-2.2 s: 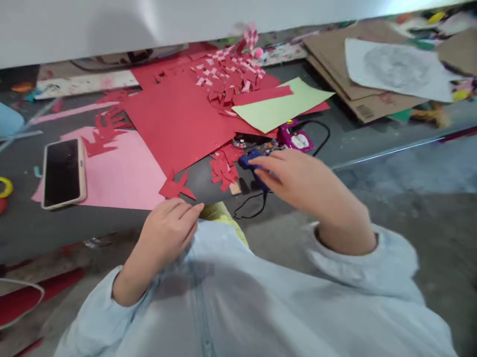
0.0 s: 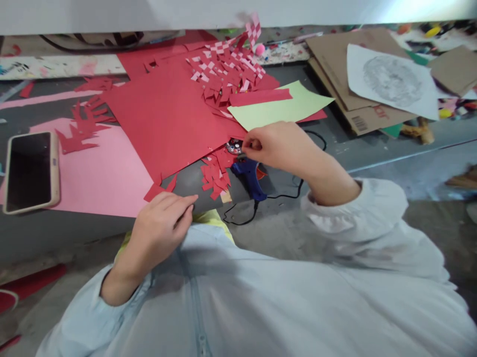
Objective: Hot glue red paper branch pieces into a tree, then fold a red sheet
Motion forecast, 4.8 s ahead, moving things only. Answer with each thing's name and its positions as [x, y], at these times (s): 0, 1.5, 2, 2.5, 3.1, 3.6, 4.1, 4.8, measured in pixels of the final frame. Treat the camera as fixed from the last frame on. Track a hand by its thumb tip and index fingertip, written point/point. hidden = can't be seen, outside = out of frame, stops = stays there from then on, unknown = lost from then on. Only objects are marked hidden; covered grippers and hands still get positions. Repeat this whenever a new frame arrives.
left hand: [189, 208]/[196, 200] [208, 220]/[212, 220] [206, 212]/[212, 213] [203, 213]/[208, 214] [203, 214]/[206, 215] [202, 216]/[206, 216] [202, 218]/[206, 219] [182, 216]/[190, 214]
right hand: [250, 148]/[247, 151] [253, 147]/[249, 148] [253, 128]/[252, 132] [248, 124]/[247, 129] [250, 122]/[245, 125] [242, 131]/[239, 137] [239, 135]/[241, 141] [214, 186]/[212, 189]

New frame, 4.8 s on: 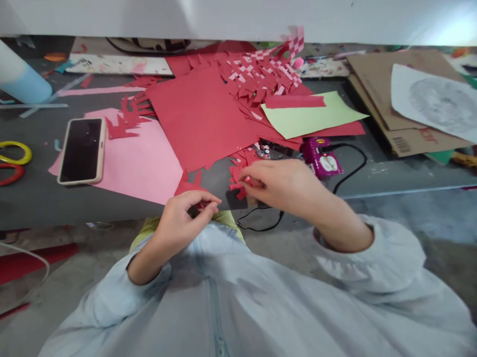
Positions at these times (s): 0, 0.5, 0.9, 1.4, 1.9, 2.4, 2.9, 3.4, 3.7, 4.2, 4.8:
tiny rhinestone sticker: [238, 180] [188, 200] [159, 190] [129, 182] [130, 178] [131, 178] [132, 181] [142, 189] [154, 192] [257, 187] [305, 192]
left hand: [214, 205]/[220, 205] [186, 201]/[194, 199] [158, 192]/[165, 192] [129, 181]/[128, 180] [129, 178]/[132, 179] [129, 176]/[133, 182] [130, 181]/[133, 181] [140, 188]/[144, 192] [154, 190]/[155, 197] [237, 166]/[235, 170] [264, 142]/[261, 142]
right hand: [246, 182]/[241, 185] [191, 201]/[186, 202] [161, 193]/[161, 194] [135, 185]/[131, 186] [134, 178]/[129, 180] [135, 178]/[132, 179] [135, 184]/[134, 183] [146, 189]/[144, 190] [158, 195]/[155, 194] [258, 191]/[256, 190] [306, 196]/[306, 196]

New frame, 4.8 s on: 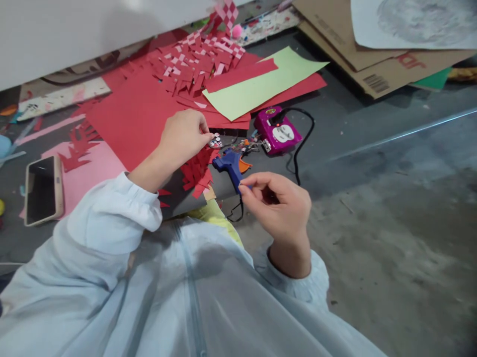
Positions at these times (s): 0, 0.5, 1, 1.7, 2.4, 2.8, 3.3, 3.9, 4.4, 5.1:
tiny rhinestone sticker: [240, 184] [175, 208] [140, 246] [136, 249] [131, 252] [135, 249] [139, 249] stops
left hand: [207, 138]/[206, 138] [173, 212]/[180, 216] [140, 247]/[145, 249] [133, 250]/[136, 254] [131, 252]/[133, 257] [133, 247]/[138, 252] [136, 248]/[141, 254] stops
right hand: [242, 188]/[241, 188] [177, 213]/[177, 212] [143, 250]/[143, 250] [137, 252]/[142, 252] [133, 257]/[133, 257] [136, 254]/[133, 257] [139, 253]/[140, 254] [136, 252]/[139, 255] stops

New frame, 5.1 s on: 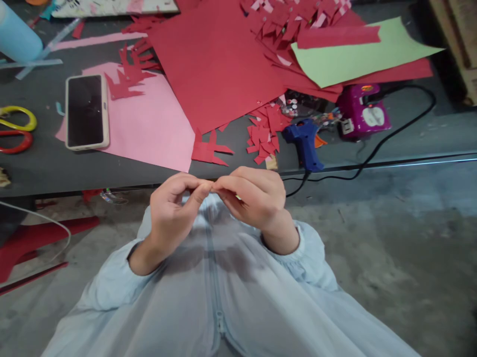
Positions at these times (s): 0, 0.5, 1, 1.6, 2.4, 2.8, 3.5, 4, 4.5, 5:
left hand: [211, 185]/[211, 191] [212, 183]/[212, 189] [212, 184]/[213, 192] [212, 183]/[212, 189] [217, 185]/[216, 191] [217, 184]/[214, 187] [215, 183]/[216, 188] [215, 181]/[216, 184] [215, 180]/[214, 184] [219, 180]/[215, 185]
right hand: [216, 186]/[215, 191] [213, 187]/[217, 189] [216, 189]/[215, 192] [215, 188]/[215, 188] [217, 186]/[217, 189] [217, 186]/[218, 187] [217, 183]/[219, 187] [219, 184]/[221, 186] [231, 179]/[227, 182] [220, 185]/[212, 181]

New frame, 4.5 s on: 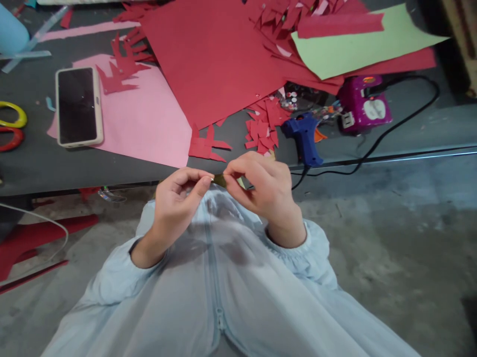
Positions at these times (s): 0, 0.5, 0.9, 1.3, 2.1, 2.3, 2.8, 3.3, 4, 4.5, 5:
tiny rhinestone sticker: [212, 178] [208, 177] [213, 178] [212, 176] [211, 175] [209, 175] [207, 174] [198, 162] [193, 156] stops
left hand: [212, 177]/[212, 181] [215, 176]/[212, 182] [217, 176]/[213, 183] [213, 174]/[211, 179] [217, 171]/[210, 182] [213, 173]/[206, 181] [205, 173]/[206, 177] [190, 178]/[198, 166] [175, 173]/[186, 158] [182, 173]/[192, 160] [181, 175]/[193, 160]
right hand: [228, 176]/[224, 179] [218, 182]/[209, 178] [216, 182]/[215, 183] [256, 153]/[257, 158] [216, 179]/[212, 178] [214, 179]/[209, 177] [212, 176]/[207, 176] [202, 162]/[201, 166] [194, 155]/[195, 157] stops

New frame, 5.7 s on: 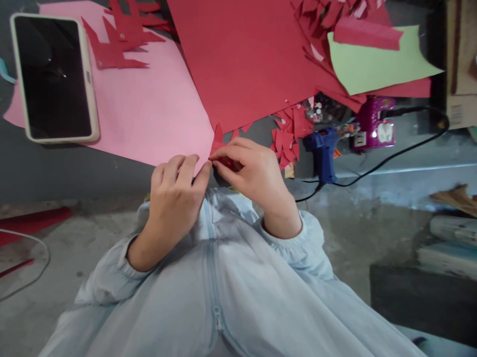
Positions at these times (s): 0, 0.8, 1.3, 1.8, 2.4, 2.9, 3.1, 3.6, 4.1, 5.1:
red paper branch cutout: [220, 142] [220, 142] [220, 142] [225, 152] [233, 169] [239, 177] [230, 154] [217, 159] stops
left hand: [201, 185]/[214, 166] [200, 186]/[210, 166] [199, 185]/[209, 165] [225, 183]/[227, 151] [246, 187]/[238, 165] [239, 182]/[243, 177] [235, 163]/[233, 152] [205, 165]/[201, 148] [204, 167]/[213, 156] [200, 184]/[211, 168]
right hand: [216, 162]/[211, 162] [218, 158]/[211, 161] [231, 155]/[227, 156] [272, 156]/[268, 158] [278, 164]/[274, 166] [295, 165]/[292, 166] [303, 164]/[301, 166] [293, 169]/[290, 171] [283, 170]/[279, 171] [252, 177]/[251, 178]

